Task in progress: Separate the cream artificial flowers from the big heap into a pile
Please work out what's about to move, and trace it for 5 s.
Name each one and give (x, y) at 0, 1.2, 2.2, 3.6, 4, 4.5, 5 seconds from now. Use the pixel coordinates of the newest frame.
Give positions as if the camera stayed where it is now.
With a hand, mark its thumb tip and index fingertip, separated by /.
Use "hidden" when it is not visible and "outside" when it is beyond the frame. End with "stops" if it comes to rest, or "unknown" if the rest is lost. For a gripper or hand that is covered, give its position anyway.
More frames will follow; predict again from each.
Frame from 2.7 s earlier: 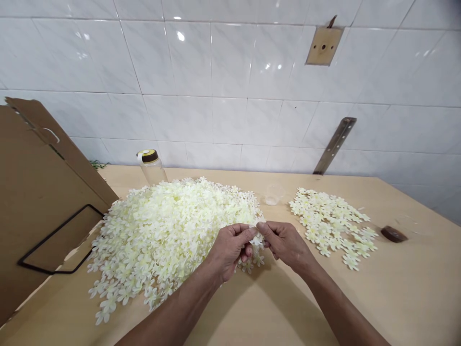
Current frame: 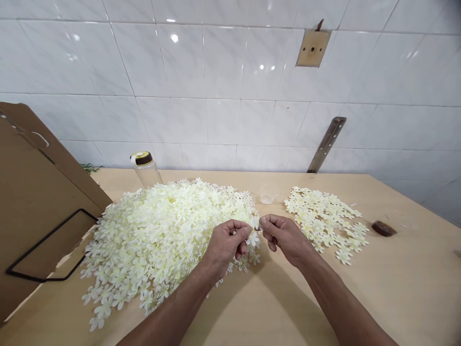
cream artificial flower stack: (254, 227) (252, 227) (239, 224) (237, 226) (241, 222) (232, 213) (241, 218)
left hand: (254, 227)/(250, 231) (249, 223)/(241, 228) (238, 215)/(235, 219) (239, 215)/(238, 226) (240, 216)/(238, 223) (230, 215)/(234, 206) (240, 218)/(239, 214)
right hand: (260, 219)/(265, 234) (263, 218)/(269, 235) (243, 221)/(240, 233) unknown

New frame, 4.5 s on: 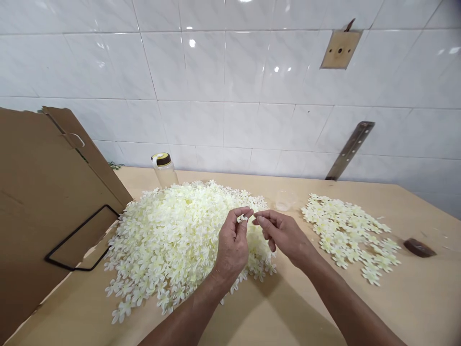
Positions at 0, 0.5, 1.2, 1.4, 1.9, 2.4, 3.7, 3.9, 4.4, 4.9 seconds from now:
cream artificial flower stack: (250, 219) (261, 226) (263, 229) (263, 230) (264, 233) (260, 231) (256, 221) (259, 229) (260, 233) (252, 223)
left hand: (249, 221)/(252, 213) (259, 225)/(257, 221) (259, 219)/(262, 230) (263, 223)/(262, 232) (263, 227)/(261, 237) (258, 221)/(261, 232) (255, 219)/(252, 225) (260, 223)/(256, 229) (262, 225)/(260, 232) (249, 215)/(246, 224)
right hand: (256, 220)/(253, 219) (264, 220)/(263, 231) (268, 224)/(269, 236) (266, 226)/(267, 238) (262, 232)/(263, 240) (265, 226)/(267, 243) (263, 224)/(258, 223) (263, 225)/(259, 234) (262, 227)/(268, 243) (268, 220)/(277, 242)

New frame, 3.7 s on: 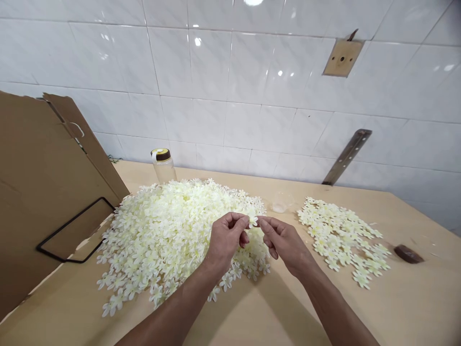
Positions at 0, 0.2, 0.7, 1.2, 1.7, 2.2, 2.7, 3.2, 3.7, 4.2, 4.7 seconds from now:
cream artificial flower stack: (253, 220) (255, 228) (256, 232) (249, 221) (258, 225) (256, 231) (249, 223) (257, 226) (257, 230) (258, 233) (261, 230)
left hand: (252, 217)/(249, 224) (256, 222)/(253, 228) (259, 223)/(256, 230) (247, 213)/(243, 222) (256, 221)/(253, 228) (259, 223)/(257, 232) (249, 215)/(246, 226) (255, 222)/(253, 230) (258, 224)/(256, 233) (258, 224)/(254, 236) (263, 226)/(257, 231)
right hand: (260, 223)/(254, 222) (259, 224)/(255, 233) (259, 226)/(264, 242) (265, 220)/(272, 241) (262, 223)/(262, 238) (258, 228)/(262, 242) (266, 220)/(267, 239) (263, 222)/(260, 235) (259, 226)/(262, 239) (261, 225)/(266, 242) (262, 223)/(268, 240)

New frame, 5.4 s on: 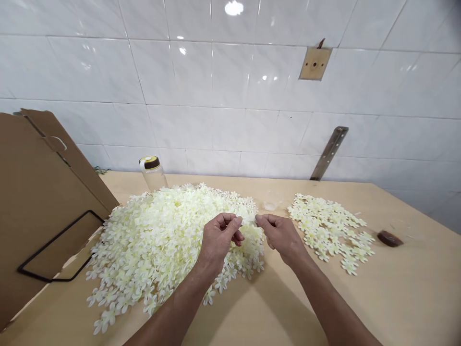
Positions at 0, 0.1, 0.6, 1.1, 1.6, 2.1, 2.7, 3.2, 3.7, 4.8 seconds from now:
cream artificial flower stack: (246, 222) (245, 222) (248, 228) (249, 232) (246, 227) (247, 228) (248, 232) (235, 220) stops
left hand: (243, 219)/(240, 223) (243, 219)/(242, 222) (248, 222)/(247, 229) (251, 225)/(248, 233) (247, 221)/(245, 230) (248, 223)/(245, 230) (250, 223)/(248, 231) (236, 214)/(234, 224) (234, 213)/(233, 223) (232, 212)/(231, 224)
right hand: (256, 216)/(256, 227) (254, 217)/(251, 224) (250, 224)/(252, 234) (250, 223)/(254, 242) (249, 225)/(251, 237) (248, 227)/(247, 237) (247, 228)/(255, 243) (262, 216)/(262, 229) (265, 212)/(270, 230) (242, 205)/(254, 222)

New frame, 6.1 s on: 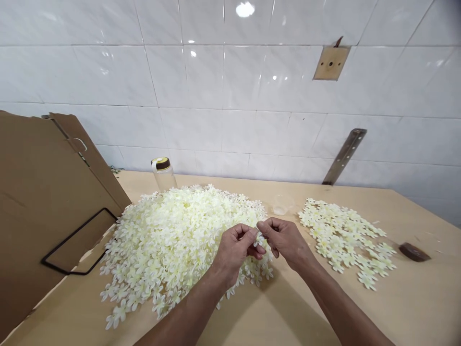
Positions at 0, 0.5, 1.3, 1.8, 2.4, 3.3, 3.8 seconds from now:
cream artificial flower stack: (259, 236) (260, 231) (248, 223) (249, 223) (251, 230) (257, 235) (248, 224)
left hand: (261, 228)/(256, 237) (258, 226)/(255, 235) (246, 218)/(244, 231) (246, 218)/(247, 225) (248, 222)/(249, 230) (256, 225)/(253, 233) (246, 218)/(243, 227)
right hand: (258, 223)/(264, 238) (268, 224)/(270, 238) (271, 218)/(279, 238) (255, 219)/(250, 229) (253, 226)/(257, 238) (259, 227)/(263, 244) (267, 226)/(272, 242)

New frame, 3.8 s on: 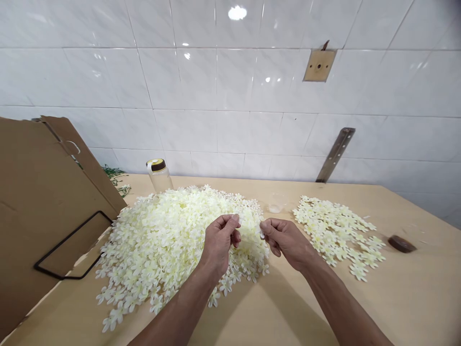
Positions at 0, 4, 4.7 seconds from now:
cream artificial flower stack: hidden (319, 239) (320, 219)
right hand: (261, 223)/(266, 238) (326, 242)/(323, 244) (320, 218)/(322, 223)

